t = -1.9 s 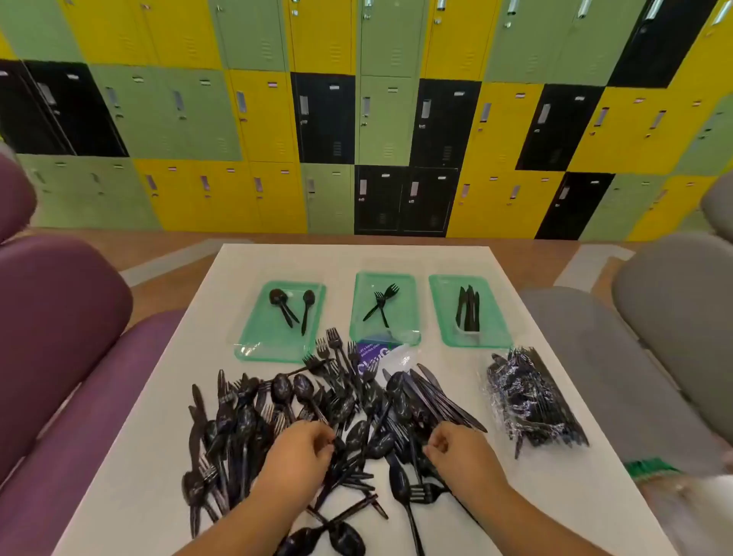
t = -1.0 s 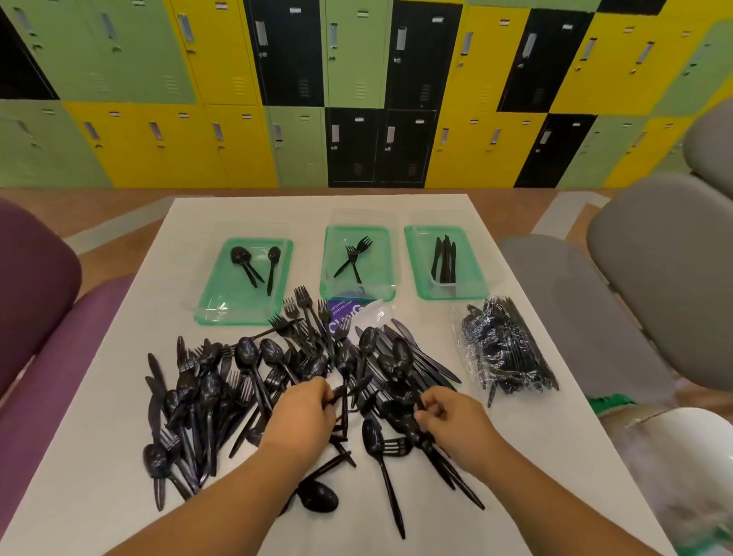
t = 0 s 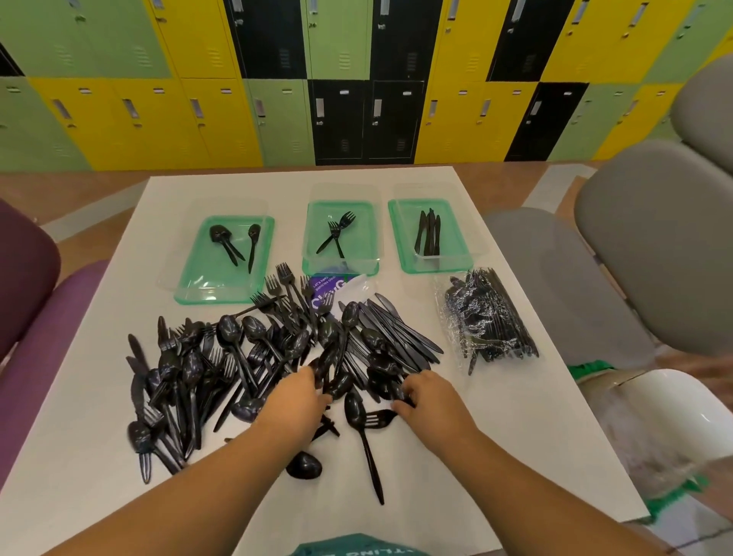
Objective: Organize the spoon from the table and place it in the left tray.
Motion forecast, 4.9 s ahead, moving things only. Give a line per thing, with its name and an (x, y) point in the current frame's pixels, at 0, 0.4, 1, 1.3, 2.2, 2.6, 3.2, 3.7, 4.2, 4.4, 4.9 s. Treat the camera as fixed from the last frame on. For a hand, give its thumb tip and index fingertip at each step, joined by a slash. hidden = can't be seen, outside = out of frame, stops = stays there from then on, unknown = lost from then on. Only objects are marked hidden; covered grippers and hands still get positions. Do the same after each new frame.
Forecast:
bunch of black plastic spoons: (325, 374) (327, 354) (315, 339) (320, 338) (273, 297) (318, 312) (323, 377) (345, 417) (322, 375) (312, 367) (356, 424)
bunch of black plastic spoons: (392, 384) (395, 368) (351, 349) (349, 343) (374, 352) (368, 322) (372, 399) (407, 378) (383, 382) (391, 358) (390, 379)
left hand: (326, 388)/(316, 383) (327, 368)/(320, 369) (324, 329)/(336, 334) (340, 327)/(346, 339) (273, 282)/(288, 284) (319, 323)/(325, 328) (326, 408)/(316, 400) (317, 418)/(336, 418) (308, 398)/(315, 385) (297, 388)/(294, 397) (344, 465)/(337, 449)
right hand: (391, 396)/(399, 387) (394, 367)/(395, 369) (354, 351)/(349, 352) (345, 347)/(339, 350) (341, 363)/(347, 364) (351, 331)/(349, 331) (354, 434)/(380, 433) (404, 381)/(400, 391) (391, 390)/(394, 395) (395, 366)/(399, 374) (396, 394)/(399, 390)

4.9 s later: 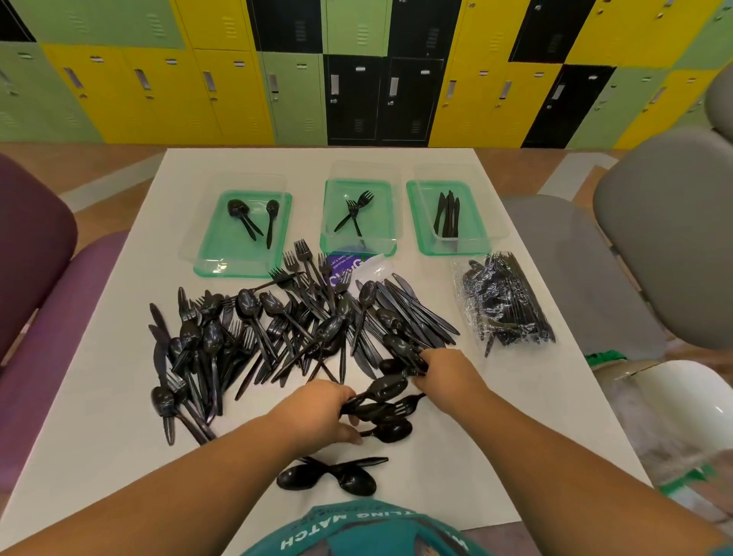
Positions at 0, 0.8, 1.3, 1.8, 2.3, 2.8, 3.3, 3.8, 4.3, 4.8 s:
bunch of black plastic spoons: (372, 399) (343, 357) (250, 265) (229, 214) (243, 223) (249, 227) stops
bunch of black plastic spoons: (407, 358) (415, 339) (357, 282) (259, 206) (264, 218) (268, 223) stops
bunch of black plastic spoons: hidden hidden hidden hidden hidden hidden (240, 303) (245, 299) (290, 311) (319, 330)
bunch of black plastic spoons: hidden hidden hidden hidden hidden hidden (275, 304) (337, 308) (347, 324) (358, 314)
left hand: (362, 436)/(355, 421) (343, 389)/(332, 385) (257, 279)/(254, 302) (230, 221)/(228, 230) (223, 217)/(224, 200) (191, 247)/(204, 224) (240, 298)/(231, 310) (258, 315)/(238, 324) (284, 325)/(285, 327) (320, 352)/(306, 350)
right hand: (413, 372)/(416, 368) (420, 354)/(425, 345) (342, 287)/(341, 296) (241, 208)/(239, 213) (250, 224)/(251, 225) (269, 255)/(270, 245) (279, 307)/(289, 310) (338, 311)/(336, 317) (338, 337)/(344, 330) (339, 333)/(349, 340)

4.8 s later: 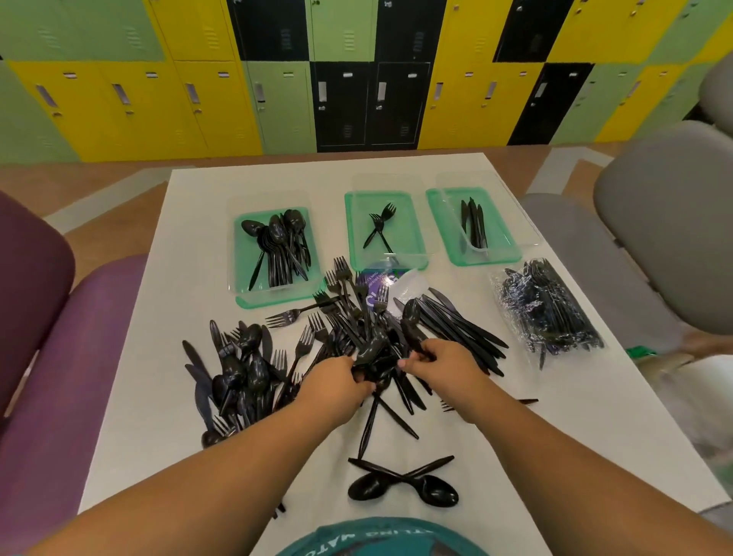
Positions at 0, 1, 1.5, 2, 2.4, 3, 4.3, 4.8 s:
bunch of black plastic spoons: (372, 358) (327, 354) (349, 380) (348, 365) (332, 353) (306, 298) (276, 245) (278, 248)
bunch of black plastic spoons: (415, 338) (386, 417) (386, 392) (373, 362) (367, 373) (413, 317) (293, 244) (292, 246)
left hand: (376, 381)/(361, 380) (335, 358)/(339, 370) (380, 363)/(387, 377) (351, 335)/(364, 350) (350, 325)/(357, 335) (322, 296)/(325, 309) (269, 241)/(258, 221) (309, 325)/(316, 324)
right hand: (397, 360)/(409, 367) (393, 431)/(393, 425) (373, 380)/(373, 386) (382, 362)/(357, 343) (386, 359)/(345, 338) (401, 326)/(415, 341) (297, 236)/(289, 227) (354, 321)/(368, 327)

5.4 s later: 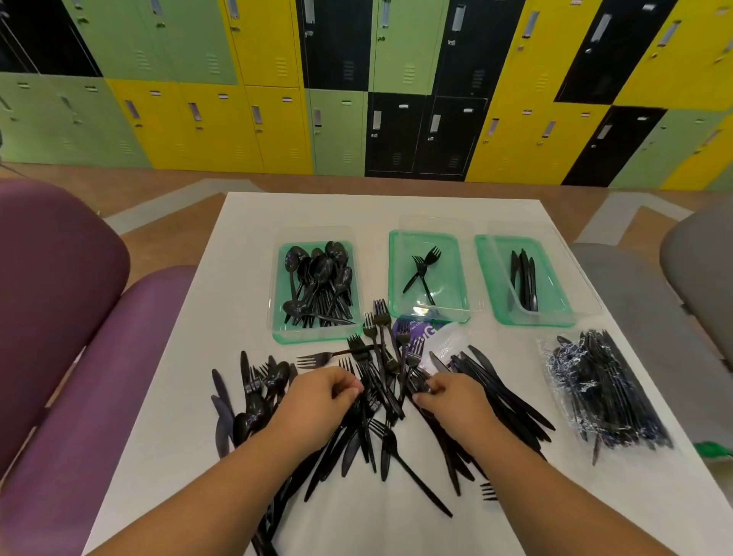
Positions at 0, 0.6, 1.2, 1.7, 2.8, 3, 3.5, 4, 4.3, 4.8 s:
bunch of black plastic spoons: hidden (341, 363) (224, 416) (230, 400) (237, 421) (237, 416) (227, 435) (250, 419) (278, 409) (260, 396)
bunch of black plastic spoons: hidden hidden (284, 417) (287, 400) (325, 369) (329, 369) (349, 362) (329, 377) (338, 373) (346, 370)
left hand: (355, 386)/(364, 383) (332, 389)/(344, 386) (241, 437)/(234, 448) (251, 415)/(231, 421) (237, 417)/(236, 447) (243, 416)/(244, 442) (246, 446)/(222, 470) (253, 428)/(247, 443) (283, 420)/(270, 427) (271, 411)/(264, 425)
right hand: (414, 395)/(427, 405) (402, 392)/(399, 401) (280, 427)/(300, 434) (283, 431)/(303, 435) (302, 376)/(307, 402) (299, 368)/(301, 406) (328, 347)/(334, 376) (321, 404)/(342, 411) (327, 395)/(339, 404) (342, 398)/(340, 396)

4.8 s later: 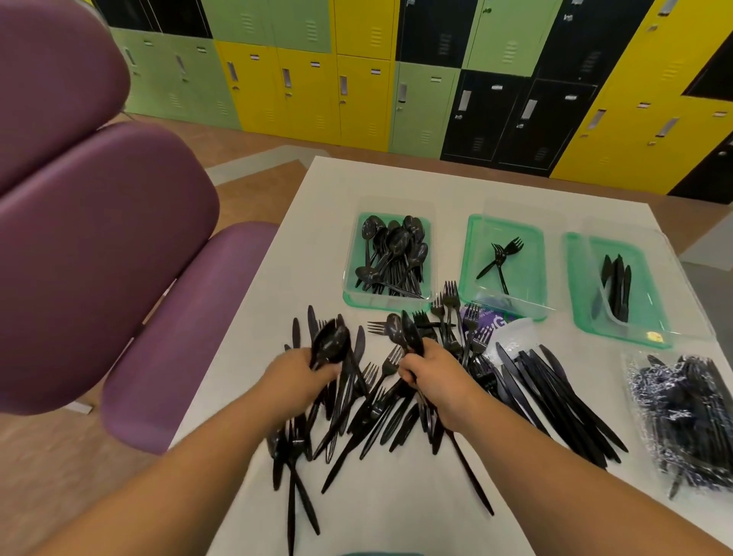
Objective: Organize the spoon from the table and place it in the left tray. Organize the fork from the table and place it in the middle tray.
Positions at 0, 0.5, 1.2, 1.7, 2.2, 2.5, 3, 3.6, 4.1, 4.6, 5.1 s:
bunch of black plastic spoons: (329, 347) (269, 410) (294, 369) (365, 256) (386, 237) (388, 245) (389, 251) stops
bunch of black plastic spoons: (409, 342) (387, 351) (382, 370) (398, 256) (406, 254) stops
bunch of black plastic forks: hidden hidden hidden hidden hidden hidden (402, 322) (391, 351) (415, 348) (398, 333) (355, 286)
left hand: (338, 363)/(329, 375) (291, 422)/(254, 442) (291, 374)/(298, 394) (391, 271)/(386, 253) (395, 252)/(391, 236) (390, 251)/(377, 219) (383, 334)/(389, 335) (379, 361)/(377, 359) (422, 352)/(415, 365) (424, 333)/(417, 344) (352, 277)/(376, 288)
right hand: (405, 366)/(403, 363) (378, 366)/(378, 372) (373, 369)/(367, 391) (385, 258)/(374, 266) (430, 235)/(420, 245) (442, 240)/(430, 243) (433, 333)/(452, 324) (434, 352)/(445, 344) (436, 370)/(456, 380) (431, 355)/(444, 373) (444, 371)/(439, 378)

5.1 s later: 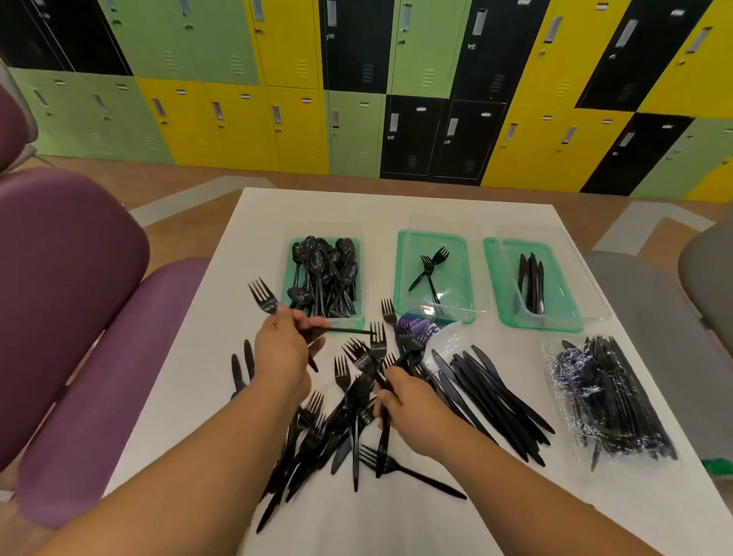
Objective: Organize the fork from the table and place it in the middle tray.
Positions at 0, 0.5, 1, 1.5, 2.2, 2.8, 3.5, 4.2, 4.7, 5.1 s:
bunch of black plastic forks: (281, 315) (291, 360) (324, 398) (333, 400) (318, 356) (326, 357) (313, 464) (323, 405) (432, 238) hidden
bunch of black plastic forks: (376, 361) (385, 370) (399, 350) (408, 377) (396, 425) (396, 447) (396, 462) (434, 389) (454, 240) (449, 253)
left hand: (278, 307)/(302, 315) (320, 371)/(319, 357) (322, 378)/(345, 384) (337, 432)/(352, 411) (332, 386)/(322, 397) (330, 373)/(329, 383) (315, 494)/(305, 478) (326, 427)/(322, 423) (438, 245)/(433, 255) unknown
right hand: (379, 386)/(375, 394) (393, 389)/(399, 394) (403, 367)/(401, 377) (404, 401)/(416, 399) (404, 462)/(412, 451) (415, 457)/(409, 452) (405, 484)/(405, 460) (420, 408)/(418, 401) (447, 250)/(439, 255) (451, 274)/(447, 278)

